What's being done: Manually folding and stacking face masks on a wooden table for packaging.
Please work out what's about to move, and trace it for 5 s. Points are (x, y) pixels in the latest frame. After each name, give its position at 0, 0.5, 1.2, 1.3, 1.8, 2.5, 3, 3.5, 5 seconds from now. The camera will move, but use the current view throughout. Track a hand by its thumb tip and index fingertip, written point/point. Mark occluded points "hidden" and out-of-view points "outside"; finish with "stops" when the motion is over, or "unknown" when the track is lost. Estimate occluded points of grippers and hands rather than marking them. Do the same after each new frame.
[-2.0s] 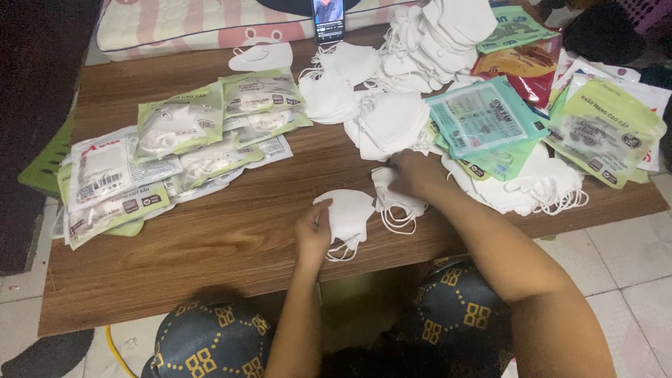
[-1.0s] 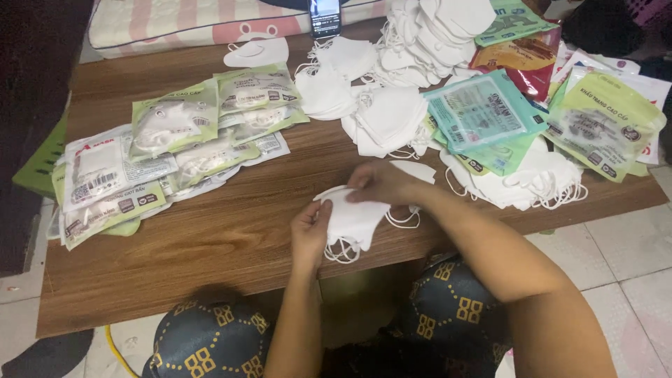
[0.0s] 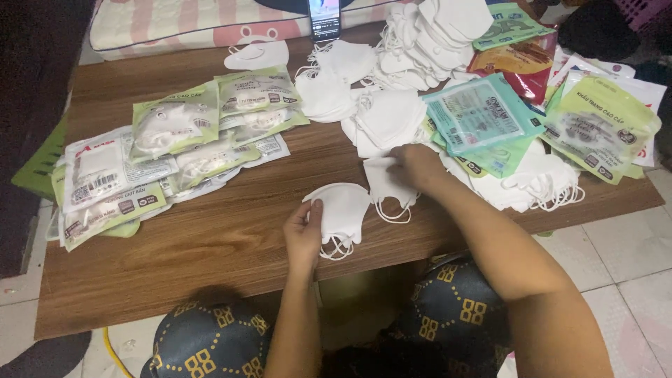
thick stack of white masks: (339, 211) (330, 209) (339, 221) (339, 221) (340, 212) (339, 211) (322, 208) (339, 217) (334, 207)
white folded mask: (390, 181) (379, 172) (349, 213) (349, 213) hidden hidden hidden hidden hidden
white folded mask: hidden hidden (395, 171) (395, 171) (386, 179) (382, 174) (365, 194) (349, 212) hidden
right hand: (396, 171)/(391, 158) (383, 147)/(379, 144) (352, 193)/(348, 198) (349, 191)/(346, 196) (373, 171)/(373, 165) (389, 165)/(386, 153) (362, 180)/(358, 178) (345, 200)/(347, 197) (394, 142)/(387, 122)

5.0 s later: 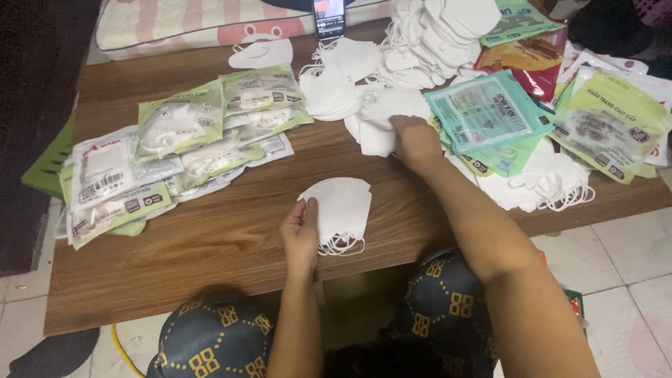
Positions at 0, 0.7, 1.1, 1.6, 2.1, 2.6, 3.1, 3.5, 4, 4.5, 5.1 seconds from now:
thick stack of white masks: (338, 208) (333, 206) (331, 205) (325, 204) (315, 202) (320, 205) (325, 206) (324, 215) (331, 213) stops
small bunch of white masks: (396, 109) (393, 127) (385, 122) (384, 123) (385, 172) (381, 173) stops
white folded mask: hidden hidden hidden hidden hidden (381, 166) (378, 164) (340, 196) (332, 205) hidden hidden
left hand: (311, 200)/(316, 197) (304, 201)/(309, 196) (301, 201)/(306, 198) (296, 201)/(301, 197) (290, 202)/(294, 198) (297, 202)/(302, 197) (300, 201)/(305, 197) (303, 200)/(309, 196) (310, 200)/(313, 195) (307, 201)/(309, 196) (311, 210)/(314, 193)
right hand: (399, 141)/(392, 122) (425, 144)/(416, 129) (405, 147)/(394, 133) (415, 106)/(413, 94) (399, 152)/(395, 140) (389, 173)/(388, 146) (384, 164)/(386, 149) (349, 192)/(352, 180) (338, 205)/(344, 191) (394, 164)/(398, 140) (393, 165)/(396, 148)

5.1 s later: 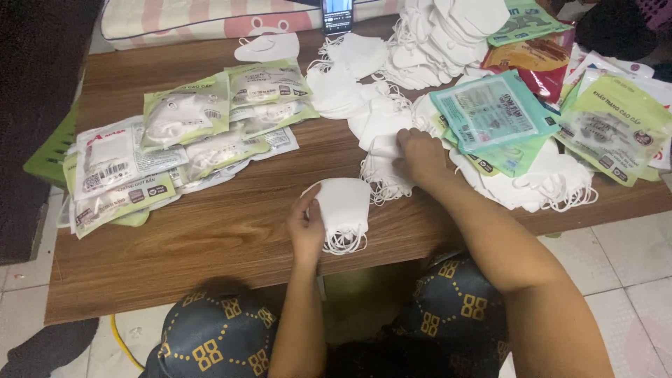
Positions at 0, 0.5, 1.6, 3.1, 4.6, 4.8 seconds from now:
right hand: (397, 162)/(401, 145) (392, 152)/(394, 146) (397, 164)/(401, 140) (402, 135)/(399, 131) (398, 166)/(402, 140) (397, 165)/(401, 134)

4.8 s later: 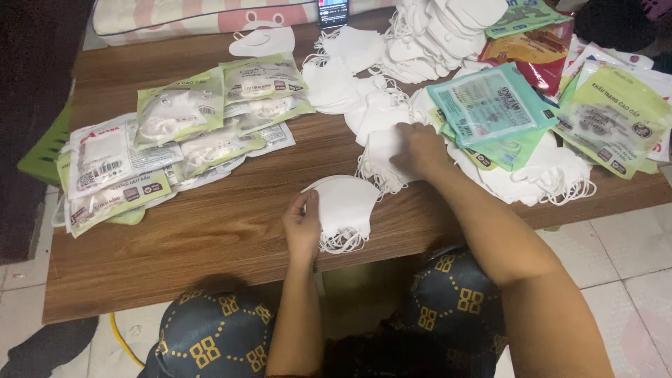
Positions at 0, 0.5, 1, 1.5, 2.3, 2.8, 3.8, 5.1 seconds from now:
thick stack of white masks: (344, 205) (342, 206) (341, 210) (345, 213) (304, 200) (331, 202) (326, 198) (353, 218)
white folded mask: (385, 153) (391, 151) (358, 203) (353, 210) hidden hidden hidden hidden
left hand: (315, 194)/(320, 191) (314, 194)/(319, 191) (318, 194)/(324, 189) (325, 195)/(327, 192) (306, 182)/(313, 169) (303, 192)/(306, 190) (281, 192)/(303, 189) (306, 209)/(307, 173)
right hand: (394, 159)/(398, 129) (395, 144)/(397, 131) (351, 194)/(353, 186) (343, 203)/(345, 193) (397, 158)/(401, 135) (389, 159)/(387, 120) (334, 206)/(340, 201) (359, 215)/(349, 196)

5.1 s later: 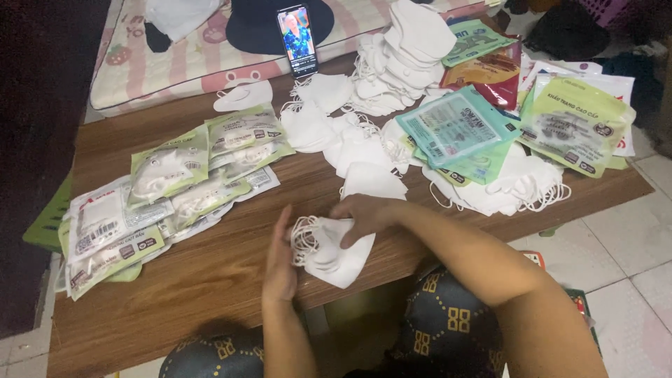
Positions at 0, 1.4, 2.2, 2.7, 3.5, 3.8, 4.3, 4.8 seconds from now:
thick stack of white masks: (336, 250) (315, 241) stops
left hand: (285, 248)/(288, 212) (296, 219)/(313, 216) (298, 222)/(312, 215) (297, 224)/(309, 218) (288, 272)/(300, 264) (288, 279)/(300, 271) (288, 281)/(300, 273) (284, 286)/(297, 277)
right hand: (341, 246)/(331, 229) (324, 218)/(321, 215) (320, 234)/(318, 223) (326, 239)/(322, 225) (317, 242)/(317, 230) (321, 242)/(317, 226) (319, 222)/(311, 217) (321, 217)/(309, 193)

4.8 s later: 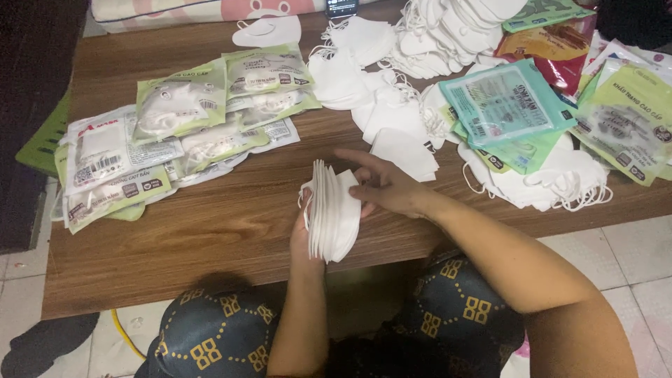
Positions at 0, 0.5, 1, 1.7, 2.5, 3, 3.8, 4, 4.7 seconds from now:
thick stack of white masks: (332, 212) (335, 213) (336, 213) (336, 213) (336, 214) (339, 215) (320, 189) (320, 186) (303, 181)
left hand: (295, 252)/(308, 245) (316, 191)/(329, 187) (316, 191)/(330, 185) (313, 192)/(322, 185) (313, 192)/(322, 184) (315, 190)/(324, 183) (308, 224)/(281, 185) (331, 208)/(302, 180) (322, 195)/(298, 185)
right hand: (350, 189)/(337, 160) (346, 193)/(339, 180) (343, 193)/(334, 173) (345, 190)/(337, 177) (345, 192)/(339, 168) (346, 186)/(337, 173) (351, 196)/(344, 179) (350, 195)/(344, 176) (454, 135)/(457, 115)

